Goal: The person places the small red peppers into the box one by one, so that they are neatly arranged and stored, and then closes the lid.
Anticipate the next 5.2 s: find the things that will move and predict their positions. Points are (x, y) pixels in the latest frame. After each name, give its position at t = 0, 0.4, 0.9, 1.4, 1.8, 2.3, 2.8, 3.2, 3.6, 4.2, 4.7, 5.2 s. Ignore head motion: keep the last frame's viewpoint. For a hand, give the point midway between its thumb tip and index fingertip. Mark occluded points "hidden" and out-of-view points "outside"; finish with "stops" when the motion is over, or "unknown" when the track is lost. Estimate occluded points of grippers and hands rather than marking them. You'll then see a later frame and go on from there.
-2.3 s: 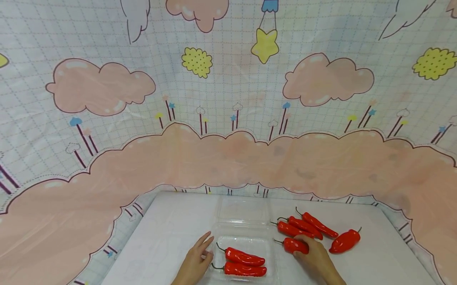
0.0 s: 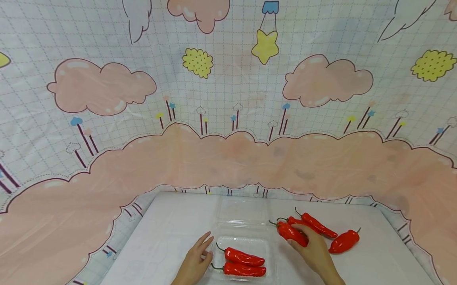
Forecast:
short plump red pepper: (293, 234) (291, 234) (284, 237) (276, 237) (271, 237) (262, 235) (254, 235) (250, 236) (248, 236) (246, 238) (244, 241) (243, 243)
right hand: (285, 233) (283, 234) (275, 235) (268, 237) (261, 236) (253, 234) (246, 235) (242, 236) (240, 237) (238, 238) (237, 242) (235, 243)

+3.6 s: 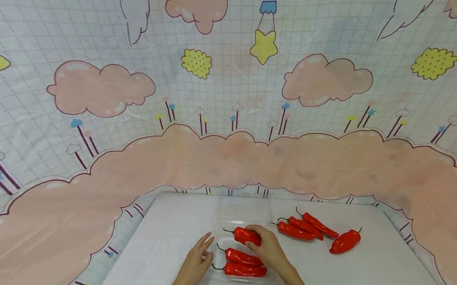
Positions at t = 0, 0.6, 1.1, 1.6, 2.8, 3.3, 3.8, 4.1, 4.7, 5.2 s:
short plump red pepper: (248, 237) (246, 238) (245, 242) (244, 243) (244, 245) stops
right hand: (240, 237) (239, 239) (237, 242) (236, 243) (235, 239) (235, 237) (238, 233) (246, 227) (260, 222) (270, 222)

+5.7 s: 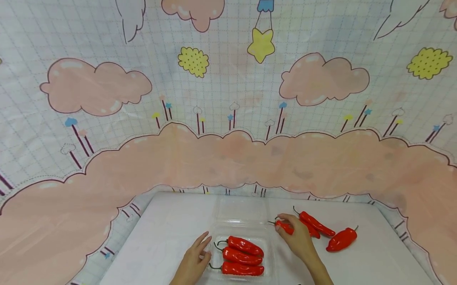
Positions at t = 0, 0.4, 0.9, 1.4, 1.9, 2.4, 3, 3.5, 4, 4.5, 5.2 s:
tapered red pepper: (290, 230) (290, 230) (289, 229) (289, 229) (286, 230) (286, 231) (286, 231) (291, 226) (293, 224) (292, 222) (278, 227)
right hand: (272, 221) (276, 221) (278, 223) (278, 225) (277, 229) (277, 230) (278, 231) (283, 226) (285, 221) (284, 219) (271, 225)

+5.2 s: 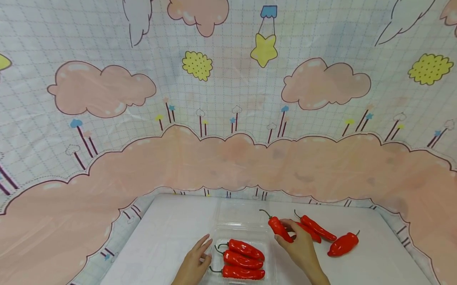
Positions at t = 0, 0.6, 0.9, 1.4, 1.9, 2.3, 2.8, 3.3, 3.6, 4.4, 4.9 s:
tapered red pepper: (280, 230) (270, 231) (265, 231) (258, 233) (250, 237) (248, 239) stops
right hand: (272, 228) (261, 229) (257, 230) (249, 233) (242, 238) (241, 241) (239, 241) (239, 241) (239, 240) stops

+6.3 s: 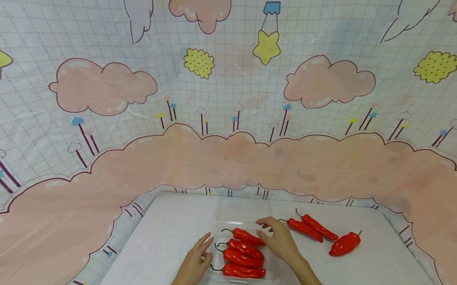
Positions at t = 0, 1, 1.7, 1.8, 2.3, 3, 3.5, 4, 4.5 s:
right hand: (251, 228) (258, 226) (265, 223) (266, 224) (272, 223) (283, 224) (294, 225) (303, 227) (303, 227)

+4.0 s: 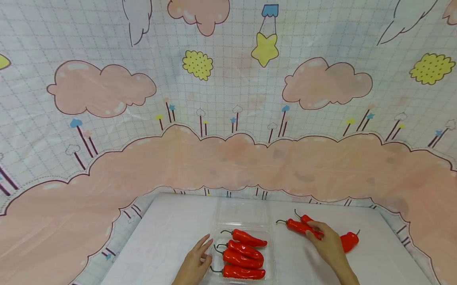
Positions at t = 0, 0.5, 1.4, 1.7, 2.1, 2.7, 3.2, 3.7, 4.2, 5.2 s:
slender red pepper: (303, 229) (303, 229) (300, 229) (298, 228) (297, 228) (297, 228) (297, 225) (296, 224) (292, 225) (283, 231)
right hand: (302, 227) (302, 228) (295, 229) (292, 231) (291, 229) (293, 228) (293, 225) (293, 223) (289, 225) (278, 230)

